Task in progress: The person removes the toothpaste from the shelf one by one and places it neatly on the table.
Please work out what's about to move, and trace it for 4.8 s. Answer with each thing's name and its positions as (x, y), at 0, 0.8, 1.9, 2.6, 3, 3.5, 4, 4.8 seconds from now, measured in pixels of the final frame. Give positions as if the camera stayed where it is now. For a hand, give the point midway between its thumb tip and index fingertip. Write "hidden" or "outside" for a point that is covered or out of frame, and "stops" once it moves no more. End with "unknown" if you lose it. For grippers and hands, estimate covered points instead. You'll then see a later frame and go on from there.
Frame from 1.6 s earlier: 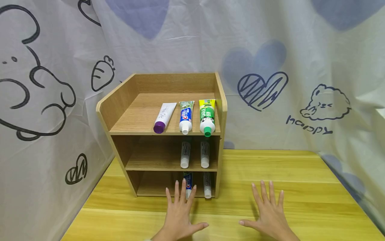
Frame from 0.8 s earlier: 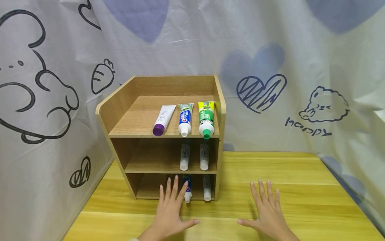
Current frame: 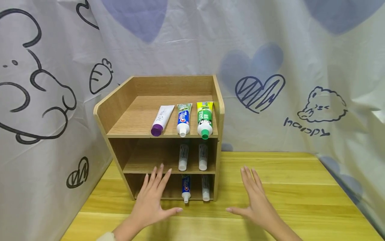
green and yellow Darlie toothpaste tube: (205, 119) (205, 119) (205, 119) (205, 118) (204, 118) (205, 118) (204, 116) (216, 98)
left hand: (176, 184) (150, 156) (109, 106) stops
right hand: (231, 184) (219, 152) (199, 127) (199, 124) (199, 124) (200, 124) (200, 122) (217, 106)

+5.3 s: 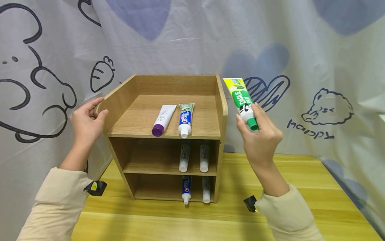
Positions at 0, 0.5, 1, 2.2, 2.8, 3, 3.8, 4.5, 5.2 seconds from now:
green and yellow Darlie toothpaste tube: (242, 101) (248, 111) (247, 122) (242, 149) (238, 161) (237, 164) (233, 172) (230, 174) (229, 175)
right hand: (242, 110) (248, 120) (248, 131) (241, 156) (238, 167) (237, 170) (232, 175) (228, 176) (224, 184)

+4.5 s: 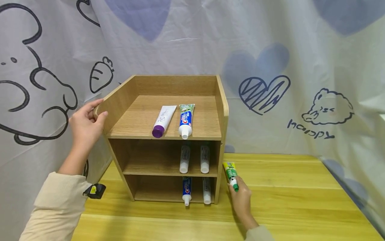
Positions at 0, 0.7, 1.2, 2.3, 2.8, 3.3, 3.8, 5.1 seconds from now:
right hand: (229, 177) (225, 185) (222, 186) (232, 168) (233, 159) (233, 153) (226, 143) (180, 125)

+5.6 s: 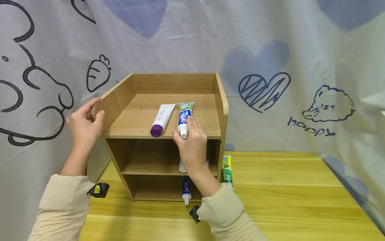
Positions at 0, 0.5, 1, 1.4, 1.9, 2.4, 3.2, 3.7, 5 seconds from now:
blue and green Crest toothpaste tube: (184, 118) (184, 118) (187, 119) (189, 120) (191, 118) (198, 110) (217, 95) (236, 95) (261, 114)
right hand: (180, 123) (182, 123) (185, 123) (187, 123) (190, 122) (196, 115) (217, 100) (234, 100) (257, 118)

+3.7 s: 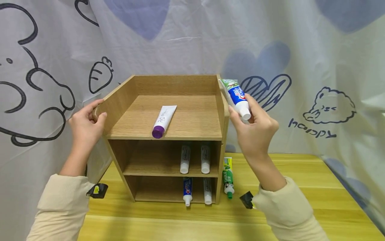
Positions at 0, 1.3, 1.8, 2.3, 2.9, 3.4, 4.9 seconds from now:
blue and green Crest toothpaste tube: (237, 96) (262, 116) (260, 125) (258, 135) (256, 147) (253, 156) (247, 172)
right hand: (235, 101) (258, 120) (258, 130) (256, 140) (255, 152) (252, 159) (244, 172)

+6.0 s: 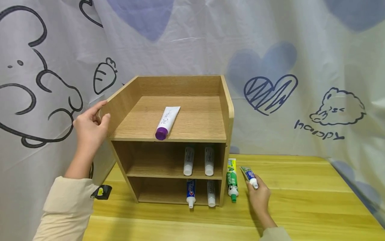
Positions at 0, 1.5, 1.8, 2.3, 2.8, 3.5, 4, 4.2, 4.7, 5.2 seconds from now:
right hand: (247, 175) (246, 184) (248, 180) (248, 170) (244, 163) (236, 157) (228, 148) (224, 146) (211, 139) (195, 131)

